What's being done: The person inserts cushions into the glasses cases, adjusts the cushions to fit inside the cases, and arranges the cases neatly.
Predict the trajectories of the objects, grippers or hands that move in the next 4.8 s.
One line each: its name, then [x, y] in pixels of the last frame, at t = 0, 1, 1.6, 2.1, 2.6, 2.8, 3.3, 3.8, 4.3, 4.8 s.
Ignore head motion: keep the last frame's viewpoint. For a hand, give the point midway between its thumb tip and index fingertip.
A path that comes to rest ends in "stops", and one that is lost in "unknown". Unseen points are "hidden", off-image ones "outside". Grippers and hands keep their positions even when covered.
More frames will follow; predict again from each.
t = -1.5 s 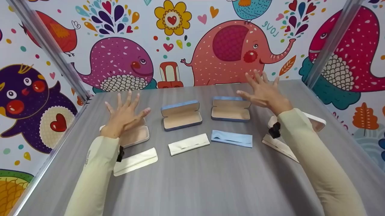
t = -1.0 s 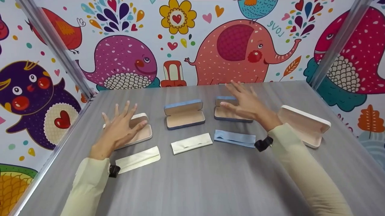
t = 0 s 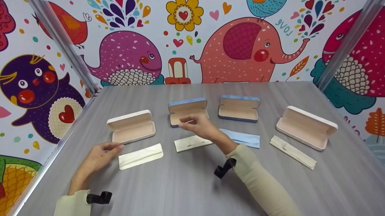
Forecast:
cream folded cloth: [141, 156] [141, 156] [141, 157] [138, 157] [136, 150] [136, 148] [134, 140] [134, 134] stops
left hand: [121, 149] [121, 159] [121, 162] [118, 162] [119, 156] [118, 152] [114, 142] [115, 138] stops
right hand: [179, 126] [159, 146] [159, 151] [158, 150] [156, 144] [155, 142] [151, 136] [151, 131] stops

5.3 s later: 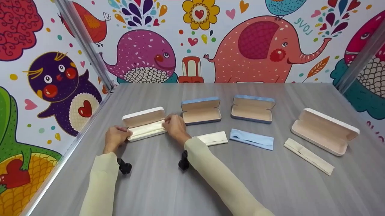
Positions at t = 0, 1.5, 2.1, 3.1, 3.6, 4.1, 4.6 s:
left hand: [129, 136] [122, 122] [123, 123] [125, 126] [126, 128] [129, 129] [129, 133]
right hand: [164, 125] [160, 111] [160, 112] [160, 118] [161, 119] [161, 122] [162, 125]

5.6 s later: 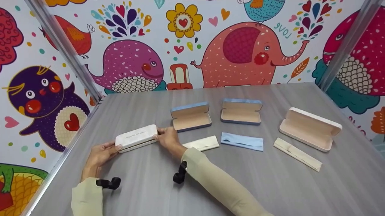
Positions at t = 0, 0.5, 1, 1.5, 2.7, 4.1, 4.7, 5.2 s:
cream folded cloth: [203, 144] [203, 144] [203, 144] [203, 144] [203, 144] [199, 146] [199, 147] [198, 137]
left hand: [120, 147] [119, 147] [119, 145] [116, 141] [166, 137] [180, 151] [180, 151] [182, 141]
right hand: [155, 135] [155, 136] [155, 136] [158, 131] [200, 127] [212, 139] [213, 142] [212, 133]

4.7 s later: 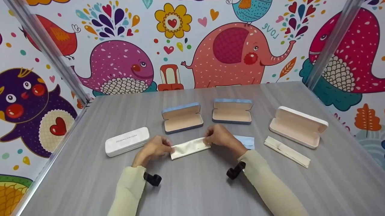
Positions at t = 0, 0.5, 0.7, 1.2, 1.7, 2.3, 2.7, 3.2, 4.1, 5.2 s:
cream folded cloth: [190, 148] [189, 138] [190, 137] [189, 137] [189, 135] [185, 126] stops
left hand: [172, 153] [173, 143] [174, 139] [174, 140] [173, 139] [168, 131] [168, 129] [167, 126] [160, 122] [161, 115]
right hand: [205, 142] [204, 134] [203, 133] [204, 132] [203, 131] [199, 123] [198, 118] [197, 118] [201, 113] [197, 107]

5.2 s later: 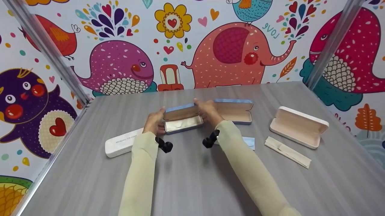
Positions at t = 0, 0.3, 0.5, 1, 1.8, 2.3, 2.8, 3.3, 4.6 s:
left hand: [161, 115] [162, 116] [162, 116] [163, 117] [166, 121] [168, 125] [168, 127] stops
right hand: [197, 107] [198, 108] [199, 107] [201, 108] [201, 116] [198, 118] [199, 119] stops

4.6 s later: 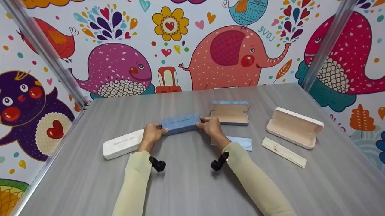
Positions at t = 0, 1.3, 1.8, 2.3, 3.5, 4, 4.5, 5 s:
light blue folded cloth: [241, 143] [241, 143] [241, 143] [238, 140] [238, 132] [237, 130] [238, 121] [237, 113]
left hand: [164, 130] [203, 135] [214, 135] [215, 139] [213, 134] [214, 131] [214, 124] [214, 118]
right hand: [198, 123] [233, 128] [243, 131] [248, 137] [246, 136] [243, 135] [245, 127] [246, 118]

